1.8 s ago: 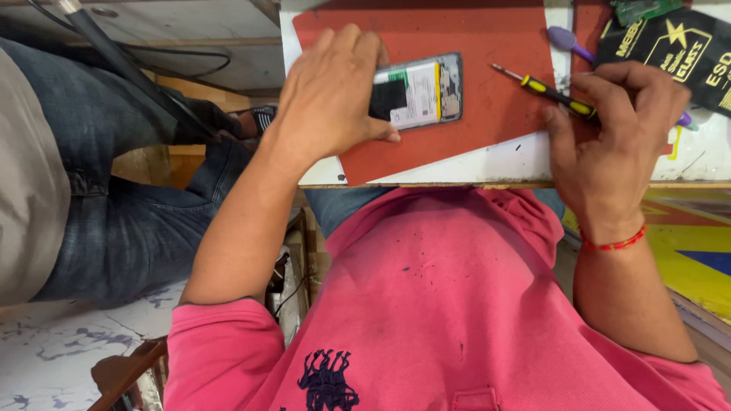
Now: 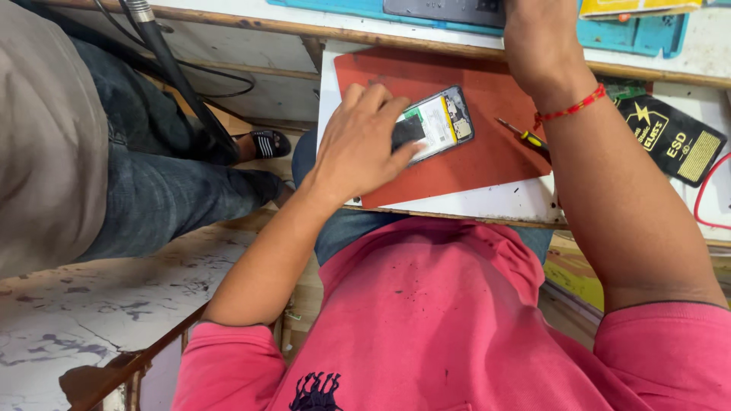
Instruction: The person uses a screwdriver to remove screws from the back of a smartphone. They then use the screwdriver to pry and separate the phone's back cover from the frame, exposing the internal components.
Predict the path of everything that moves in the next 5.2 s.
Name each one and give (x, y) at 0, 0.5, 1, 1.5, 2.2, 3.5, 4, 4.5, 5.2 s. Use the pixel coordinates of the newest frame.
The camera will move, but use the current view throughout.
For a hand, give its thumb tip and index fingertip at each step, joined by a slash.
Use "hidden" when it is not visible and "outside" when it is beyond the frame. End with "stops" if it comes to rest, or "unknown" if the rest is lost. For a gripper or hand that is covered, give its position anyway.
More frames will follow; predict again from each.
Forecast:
opened smartphone: (411, 130) (410, 129) (412, 140) (415, 134) (416, 135) (420, 141) (422, 141) (430, 142) (428, 141)
yellow and black screwdriver: (533, 140) (533, 140) (536, 129) (538, 118) (483, 109) (463, 97) (470, 101) (483, 99) (530, 104)
left hand: (422, 154)/(407, 104) (422, 165)/(409, 101) (418, 173)/(414, 113) (429, 165)/(420, 119) (431, 167)/(420, 125) (433, 173)/(421, 131) stops
right hand: outside/(506, 0) (490, 84)/(489, 78) (478, 126)/(469, 107) (542, 133)/(552, 128) (501, 114)/(507, 110) (468, 93)/(485, 78) (473, 103)/(489, 75) (472, 101)/(502, 82) (517, 114)/(531, 102)

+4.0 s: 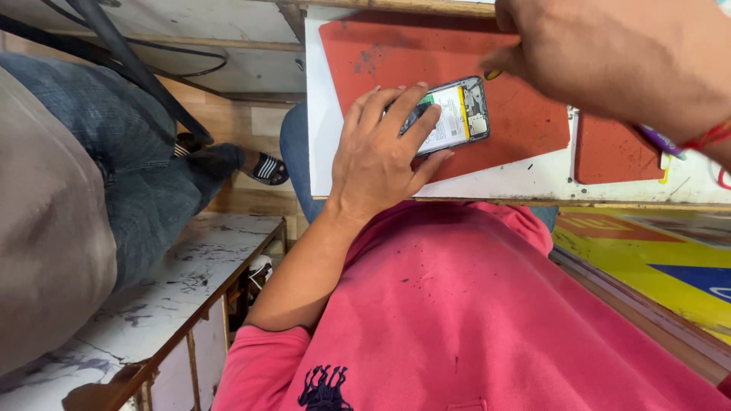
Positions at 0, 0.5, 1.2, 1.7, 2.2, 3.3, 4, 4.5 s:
yellow and black screwdriver: (496, 72) (532, 63) (579, 70) (563, 77) (563, 78) (532, 84) (572, 70) (567, 120)
left hand: (446, 154)/(434, 109) (450, 153)/(440, 110) (450, 155)/(438, 110) (449, 155)/(437, 110) (451, 154)/(439, 109) (451, 151)/(438, 106) (442, 149)/(415, 83) (432, 130)/(427, 109)
right hand: (494, 72)/(510, 39) (493, 70)/(526, 47) (542, 82)/(558, 67) (537, 87)/(554, 72) (540, 86)/(553, 73) (538, 76)/(528, 71) (570, 68)/(576, 66) (596, 91)/(589, 71)

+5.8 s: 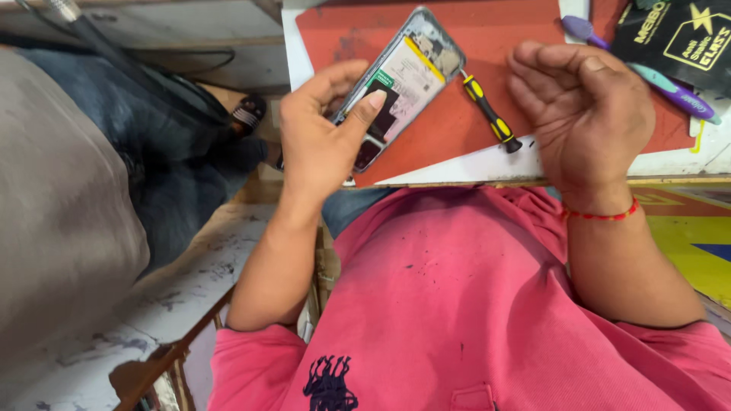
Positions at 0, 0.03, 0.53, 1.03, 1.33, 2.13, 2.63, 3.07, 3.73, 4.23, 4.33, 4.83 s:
opened smartphone: (395, 94) (392, 98) (391, 107) (417, 127) (417, 127) (417, 127) (399, 110) (404, 106) (365, 108) stops
yellow and black screwdriver: (487, 108) (487, 108) (445, 103) (497, 77) (510, 73) (494, 80) (571, 45) (537, 66) (465, 108) (432, 125) (430, 131) (448, 116)
small round metal magnet: hidden hidden hidden hidden hidden hidden hidden hidden hidden (431, 99) (430, 105) (452, 77)
left hand: (381, 94)/(368, 67) (379, 95)/(364, 64) (384, 109)/(372, 76) (430, 76)/(430, 76) (438, 67)/(433, 68) unknown
right hand: (581, 67)/(546, 59) (571, 75)/(541, 71) (483, 128)/(495, 99) (530, 92)/(540, 86) (532, 98)/(539, 88) (521, 100)/(521, 89) (628, 59)/(615, 43) (653, 39)/(640, 23) (474, 89)/(483, 66) (481, 131)/(475, 111) (485, 135)/(473, 114) (501, 114)/(496, 97)

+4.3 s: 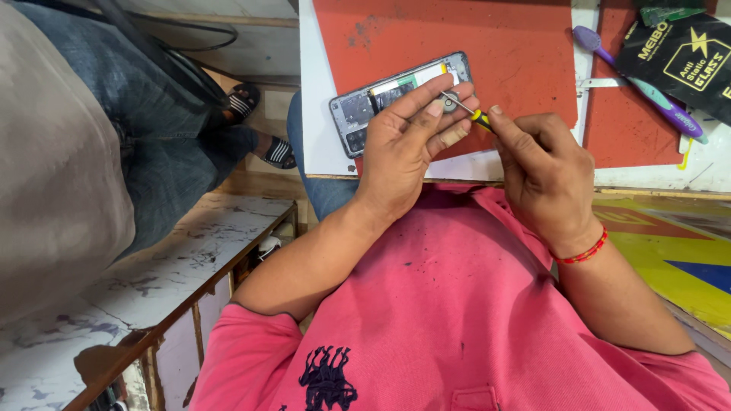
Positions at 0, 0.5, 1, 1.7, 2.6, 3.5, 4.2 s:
opened smartphone: (394, 94) (394, 94) (394, 94) (414, 89) stops
yellow and black screwdriver: (483, 120) (516, 106) (521, 82) (521, 72) (516, 38) (495, 24) (500, 24)
small round metal magnet: (449, 102) (475, 75) (478, 45) (471, 52) (470, 49) (463, 50) (456, 53)
left hand: (435, 102)/(453, 76) (424, 123)/(419, 77) (408, 130)/(401, 112) (426, 106)/(416, 86) (434, 113)/(415, 82) stops
right hand: (501, 136)/(495, 114) (520, 117)/(518, 99) (526, 96)/(529, 89) (557, 84)/(522, 86) (542, 40)/(537, 37) (500, 21)/(515, 20) (498, 25)/(517, 7)

